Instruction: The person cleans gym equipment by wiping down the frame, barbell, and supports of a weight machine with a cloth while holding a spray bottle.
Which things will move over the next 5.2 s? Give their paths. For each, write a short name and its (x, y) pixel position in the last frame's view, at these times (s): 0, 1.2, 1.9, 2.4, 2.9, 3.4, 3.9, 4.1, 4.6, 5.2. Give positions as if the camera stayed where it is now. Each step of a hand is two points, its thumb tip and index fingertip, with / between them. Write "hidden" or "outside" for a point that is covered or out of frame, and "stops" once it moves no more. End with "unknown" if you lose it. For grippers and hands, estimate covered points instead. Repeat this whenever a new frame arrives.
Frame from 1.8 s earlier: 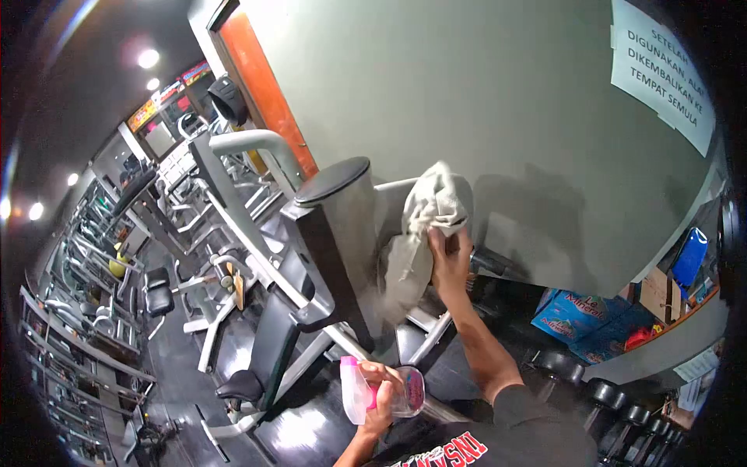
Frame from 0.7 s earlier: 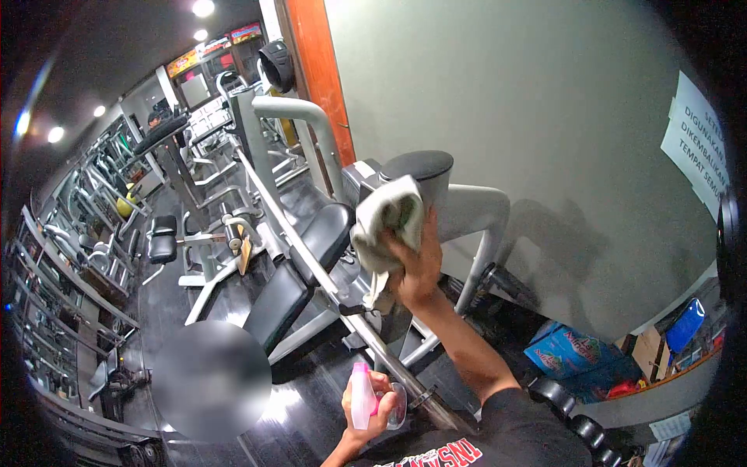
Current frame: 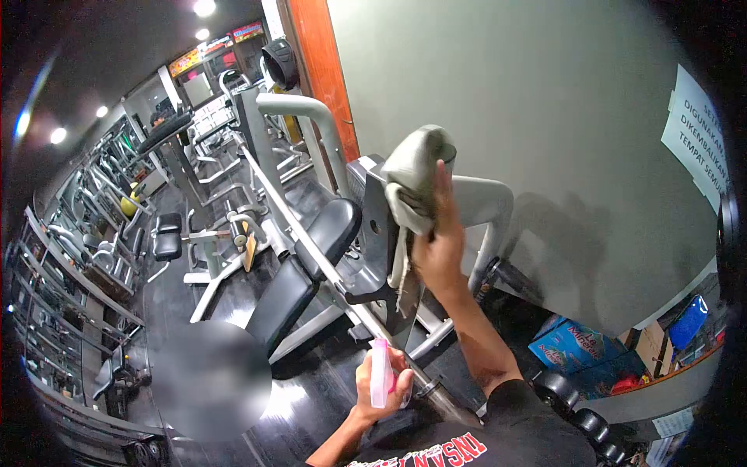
off-white cleaning cloth: (416, 181) (400, 264) (376, 242) (444, 247) (430, 286) (436, 267) (430, 220) (402, 237) (428, 321) (439, 278)
pink spray bottle: (384, 376) (373, 393) (387, 380) (389, 383) (391, 386) (383, 389) (376, 387) (372, 386) (382, 383) (397, 386)
left hand: (412, 366)/(396, 353) (402, 393)/(388, 367) (413, 370)/(399, 353) (415, 372)/(401, 358) (413, 373)/(402, 362) (402, 375)/(392, 365) (398, 375)/(387, 364) (392, 373)/(381, 362) (405, 379)/(396, 374) (418, 384)/(407, 379)
right hand: (415, 219)/(437, 178) (407, 279)/(394, 270) (392, 269)/(375, 258) (441, 262)/(457, 235) (433, 299)/(431, 277) (438, 281)/(439, 264) (425, 251)/(434, 219) (405, 264)/(397, 240) (442, 336)/(435, 318) (433, 292)/(438, 275)

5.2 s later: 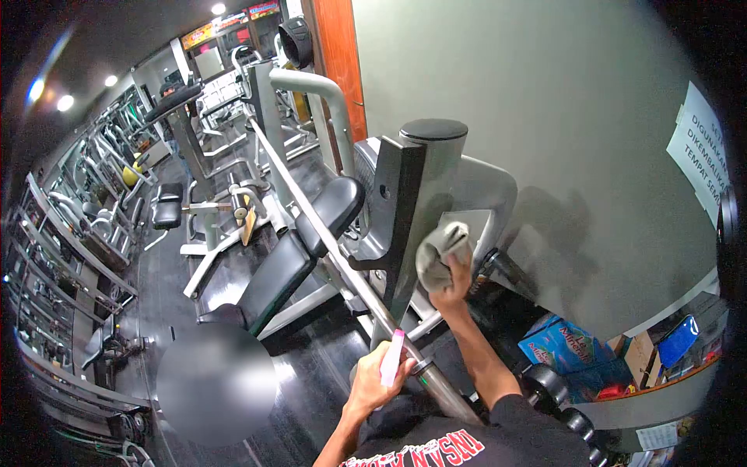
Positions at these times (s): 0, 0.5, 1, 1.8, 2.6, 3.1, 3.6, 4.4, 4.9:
off-white cleaning cloth: (441, 253) (404, 322) (379, 257) (413, 236) (437, 243) (449, 236) (444, 223) (425, 224) (420, 296)
pink spray bottle: (392, 358) (381, 363) (377, 370) (377, 370) (377, 367) (372, 365) (368, 358) (360, 366) (364, 371)
left hand: (414, 359)/(402, 352) (402, 360)/(392, 351) (398, 365)/(389, 356) (402, 357)/(393, 350) (405, 353)/(394, 347) (399, 354)/(392, 345) (396, 347)/(388, 338) (387, 354)/(378, 343) (390, 359)/(382, 348)
right hand: (434, 268)/(441, 249) (413, 322)/(405, 312) (388, 279)/(379, 270) (408, 256)/(409, 235) (427, 260)/(430, 242) (439, 247)/(438, 242) (412, 248)/(417, 230) (420, 247)/(424, 233) (425, 298)/(425, 283)

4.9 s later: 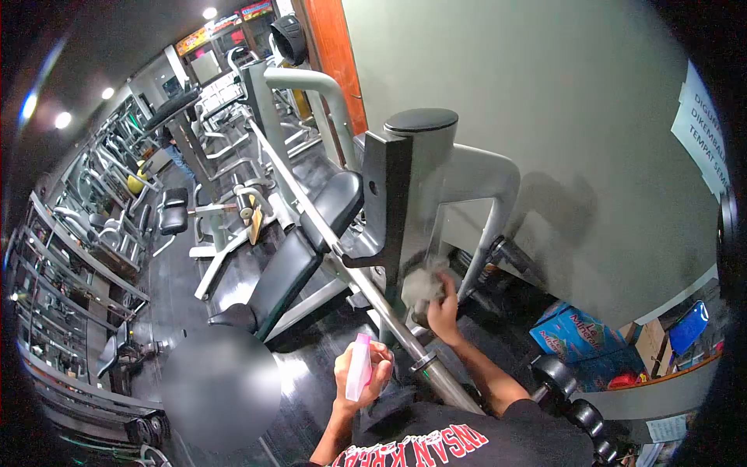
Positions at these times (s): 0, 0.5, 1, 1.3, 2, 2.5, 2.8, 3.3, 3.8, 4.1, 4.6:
off-white cleaning cloth: (421, 290) (431, 163) (413, 291) (467, 192) (424, 177) (415, 285) (448, 166) (424, 170) (416, 217) (415, 264) (400, 170)
pink spray bottle: (362, 369) (376, 359) (386, 326) (381, 327) (384, 328) (385, 326) (393, 319) (388, 322) (387, 323) (383, 327) (380, 332)
left hand: (388, 356)/(379, 345) (409, 350)/(400, 337) (411, 318)/(404, 308) (410, 319)/(400, 306) (412, 318)/(401, 306) (414, 316)/(404, 304) (422, 312)/(408, 300) (417, 313)/(407, 302) (414, 316)/(406, 305) (411, 318)/(400, 307) (408, 319)/(397, 310)
right hand: (428, 292)/(427, 276) (425, 182)/(431, 148) (421, 298)/(418, 273) (445, 204)/(482, 170) (411, 200)/(419, 159) (417, 287)/(419, 266) (435, 185)/(474, 144) (401, 206)/(414, 145) (402, 249)/(405, 210) (417, 278)/(410, 261) (392, 210)/(377, 179)

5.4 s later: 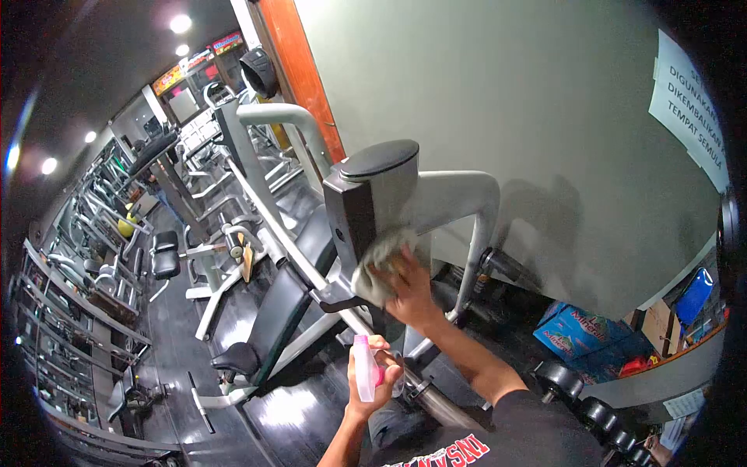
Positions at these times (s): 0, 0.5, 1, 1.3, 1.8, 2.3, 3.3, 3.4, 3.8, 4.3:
off-white cleaning cloth: (381, 264) (419, 217) (410, 305) (419, 259) (425, 256) (423, 294) (377, 285) (379, 306) (422, 305) (408, 319)
pink spray bottle: (368, 369) (370, 368) (371, 369) (367, 372) (370, 370) (366, 376) (359, 389) (358, 389) (349, 397) (345, 395)
left hand: (401, 361)/(378, 340) (397, 359)/(380, 342) (395, 358)/(380, 342) (392, 361)/(377, 344) (396, 360)/(380, 344) (393, 364)/(378, 348) (378, 375)/(366, 367) (377, 375)/(365, 368) (367, 385)/(355, 376) (363, 385)/(353, 375)
right hand: (382, 287)/(370, 266) (407, 248)/(416, 212) (415, 302)/(417, 284) (420, 269)/(426, 254) (421, 267)/(425, 246) (415, 310)/(424, 285) (385, 314)/(367, 294) (386, 323)/(368, 306) (413, 317)/(415, 299) (404, 322)/(411, 305)

